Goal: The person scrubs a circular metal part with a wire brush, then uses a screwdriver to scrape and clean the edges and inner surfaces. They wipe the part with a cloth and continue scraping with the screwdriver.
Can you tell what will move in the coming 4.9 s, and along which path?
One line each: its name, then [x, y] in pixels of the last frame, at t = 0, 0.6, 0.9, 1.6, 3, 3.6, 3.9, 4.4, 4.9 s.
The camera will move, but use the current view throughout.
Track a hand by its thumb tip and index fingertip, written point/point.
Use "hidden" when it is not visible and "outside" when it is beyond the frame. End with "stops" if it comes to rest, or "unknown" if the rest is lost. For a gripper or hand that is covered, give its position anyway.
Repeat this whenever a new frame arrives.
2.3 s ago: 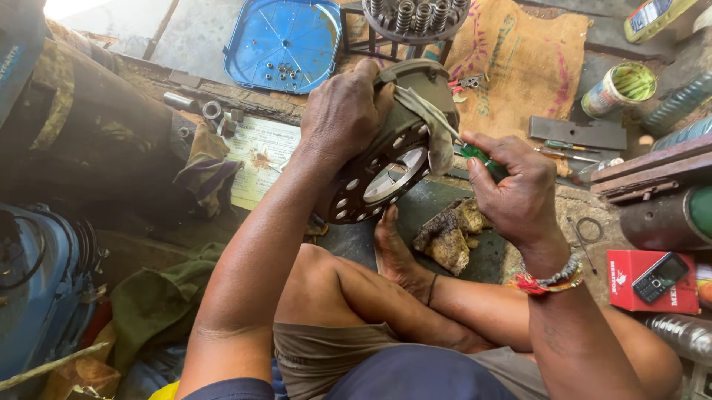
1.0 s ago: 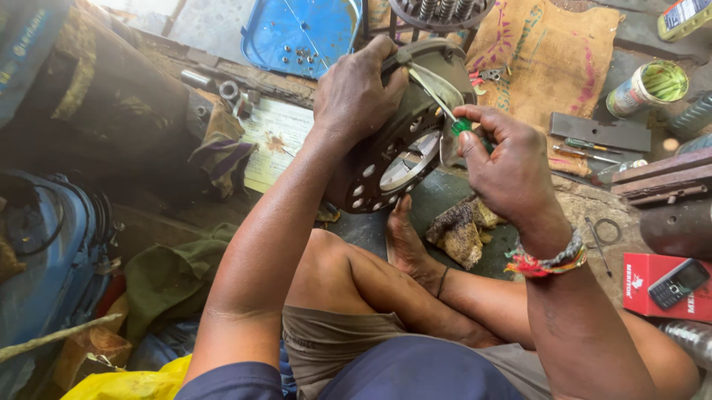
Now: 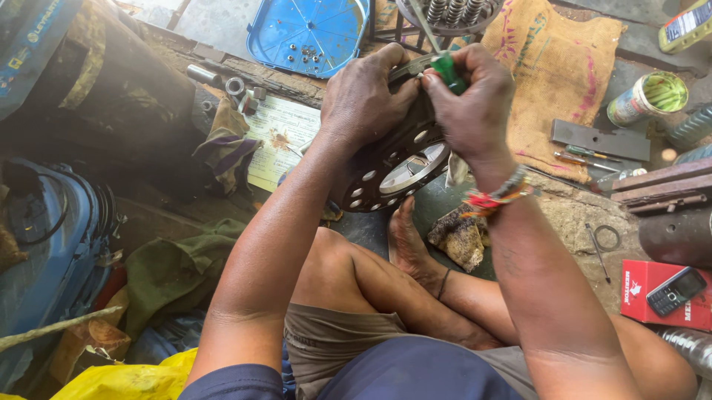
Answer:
green-handled screwdriver: [441, 62] [466, 138] [468, 145] [455, 130] [447, 122] [457, 123] [469, 134] [473, 138] [468, 134]
pale twisted cloth strip: [456, 169] [446, 99] [452, 119] [449, 105] [439, 104] [440, 100] [437, 102] [442, 104] [444, 107]
left hand: [418, 83]/[401, 65] [416, 83]/[401, 73] [417, 84]/[402, 71] [411, 92]/[410, 64] [405, 94]/[399, 71] [405, 96]/[398, 76] [405, 97]/[398, 76] [407, 98]/[398, 70] [408, 104]/[403, 77]
right hand: [426, 72]/[443, 71] [469, 149]/[464, 118] [474, 155]/[468, 126] [464, 141]/[447, 119] [452, 142]/[450, 112] [460, 136]/[457, 111] [471, 147]/[467, 119] [475, 152]/[477, 127] [473, 144]/[469, 127]

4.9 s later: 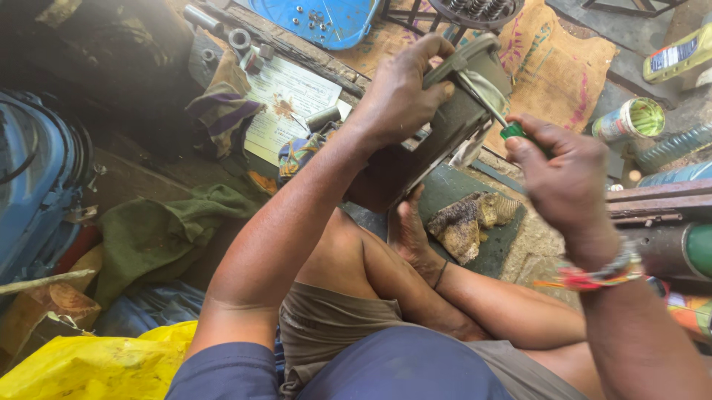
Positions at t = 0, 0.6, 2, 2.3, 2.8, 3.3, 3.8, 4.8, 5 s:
round dark metal clutch cover: [428, 136] [421, 131] [422, 140] [420, 139] [427, 135] [420, 127] [418, 127] stops
green-handled screwdriver: [510, 129] [491, 108] [490, 61] [491, 62] [505, 69] [487, 71] [485, 73] [496, 73] [496, 82]
pale twisted cloth strip: [489, 98] [472, 86] [453, 78] [457, 72] [442, 56] [456, 69] [445, 71] [443, 64] [450, 71]
left hand: [450, 88]/[451, 59] [431, 89]/[428, 57] [445, 57]/[450, 40] [441, 65]/[443, 18] [412, 34]/[418, 4] [396, 24]/[402, 33] [422, 42]/[428, 42] [397, 38]/[402, 51] [405, 42]/[409, 54]
right hand: [514, 140]/[511, 122] [496, 110]/[484, 105] [458, 79]/[474, 61] [457, 80]/[473, 61] [473, 90]/[479, 71] [462, 86]/[470, 65] [462, 76]/[463, 73] [475, 78]/[470, 81] [475, 83]/[471, 88]

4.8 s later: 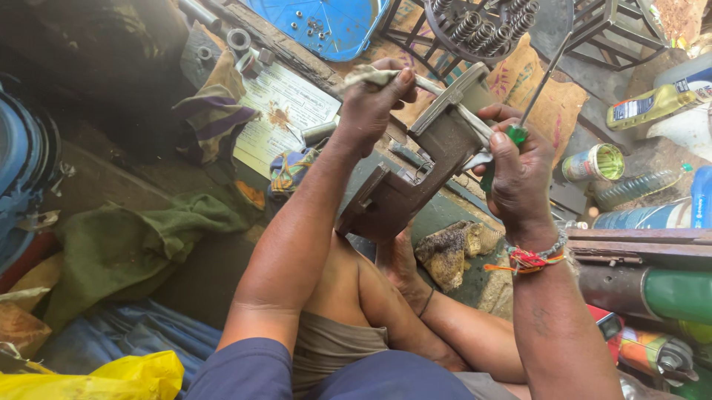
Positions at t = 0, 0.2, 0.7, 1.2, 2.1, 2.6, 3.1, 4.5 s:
round dark metal clutch cover: [421, 167] [419, 167] [415, 156] [418, 166] [431, 169] [433, 164] [435, 159] [416, 162]
green-handled screwdriver: [516, 131] [515, 140] [477, 142] [494, 161] [573, 300] [523, 246] [461, 222] [512, 117]
pale twisted cloth strip: [462, 111] [468, 120] [449, 123] [467, 139] [533, 289] [489, 278] [445, 224] [491, 202]
left hand: [412, 73]/[414, 85] [420, 78]/[421, 90] [399, 64]/[397, 72] [474, 79]/[465, 49] [424, 69]/[424, 64] unknown
right hand: [494, 132]/[487, 134] [494, 138]/[487, 140] [459, 143]/[471, 155] [473, 167]/[474, 179] [554, 304]/[548, 302] [507, 246]/[510, 244] [451, 224]/[453, 220] [491, 101]/[498, 104]

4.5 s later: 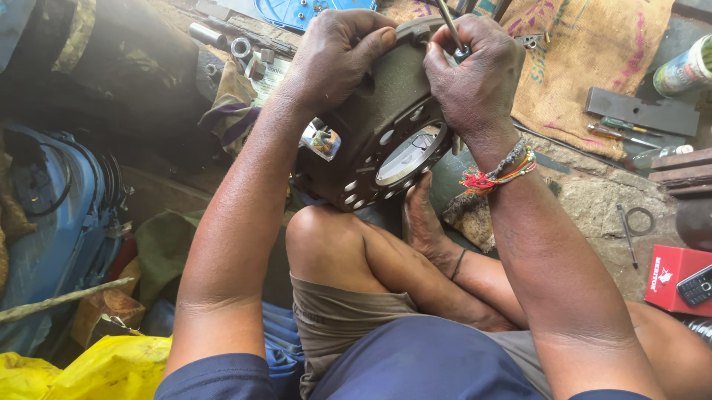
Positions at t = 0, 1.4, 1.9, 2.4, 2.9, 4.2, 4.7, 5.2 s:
green-handled screwdriver: [461, 51] [455, 55] [444, 62] [448, 57] [443, 72] [452, 58] [448, 60] [442, 69]
pale twisted cloth strip: [456, 142] [439, 144] [436, 150] [434, 147] stops
right hand: [435, 43]/[441, 43] [425, 40]/[438, 44] [419, 46]/[427, 47] [420, 49]/[427, 44] [421, 55]/[425, 48] [424, 43]/[439, 44] [425, 46]/[430, 43] [420, 59]/[426, 49]

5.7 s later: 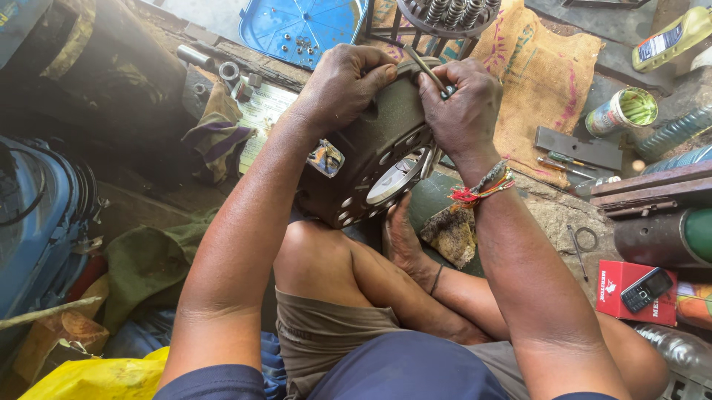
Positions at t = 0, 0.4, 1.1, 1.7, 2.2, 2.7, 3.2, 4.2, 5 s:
round dark metal clutch cover: [373, 147] [370, 147] [382, 147] [381, 148] [382, 147] [377, 147] [380, 150] [379, 150] [387, 149]
green-handled screwdriver: [447, 91] [444, 86] [487, 140] [466, 128] [507, 118] [465, 83] [468, 86] [465, 91] [469, 78]
pale twisted cloth strip: [426, 164] [425, 164] [443, 117] [446, 123] [448, 121] [434, 156] [447, 133] [443, 111] [451, 129]
left hand: [394, 71]/[393, 67] [394, 70]/[394, 63] [392, 71]/[408, 61] [395, 75]/[412, 59] [398, 75]/[415, 62] [408, 61]/[412, 69] [376, 29]/[381, 30] [408, 61]/[410, 68] [395, 74]/[391, 80]
right hand: [423, 77]/[431, 80] [420, 75]/[427, 73] [486, 146]/[481, 112] [464, 132]/[457, 103] [491, 127]/[500, 106] [434, 96]/[460, 75] [435, 104]/[461, 76] [443, 99]/[460, 81] [438, 99]/[450, 101]

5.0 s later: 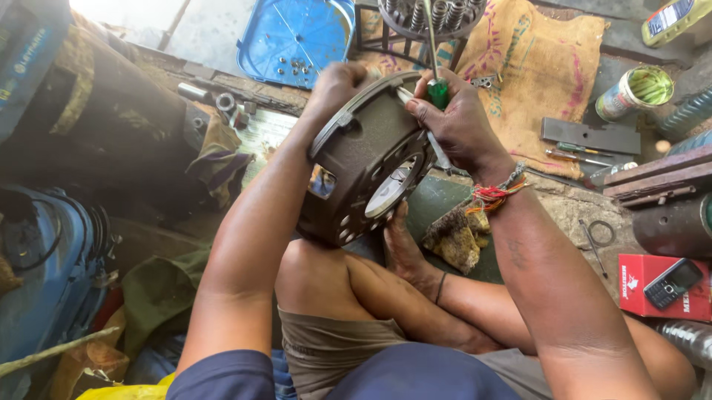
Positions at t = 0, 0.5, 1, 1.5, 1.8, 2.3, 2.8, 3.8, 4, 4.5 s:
round dark metal clutch cover: [369, 161] [368, 161] [369, 163] [371, 164] [382, 171] [432, 194] [438, 184] [402, 183] [392, 171] [320, 156]
green-handled screwdriver: [437, 87] [435, 93] [443, 98] [449, 110] [468, 129] [542, 170] [530, 179] [433, 136] [425, 125] [330, 116]
pale twisted cloth strip: [432, 136] [402, 100] [409, 99] [415, 109] [399, 97] [462, 141] [470, 146] [352, 106] [336, 94] [239, 102]
left hand: [374, 84]/[370, 89] [364, 77]/[360, 86] [370, 78]/[360, 85] [346, 64]/[347, 79] [365, 73]/[361, 88] [432, 107]/[435, 122] [446, 145]/[452, 147] [391, 137]/[375, 108] [369, 127]/[351, 106] [266, 115]/[244, 97]
right hand: [409, 110]/[421, 111] [406, 116]/[419, 114] [414, 121]/[421, 117] [416, 126]/[425, 115] [445, 141]/[447, 146] [507, 171]/[510, 174] [504, 181]/[503, 166] [414, 153]/[415, 128] [407, 149]/[405, 123] [321, 125]/[334, 121]

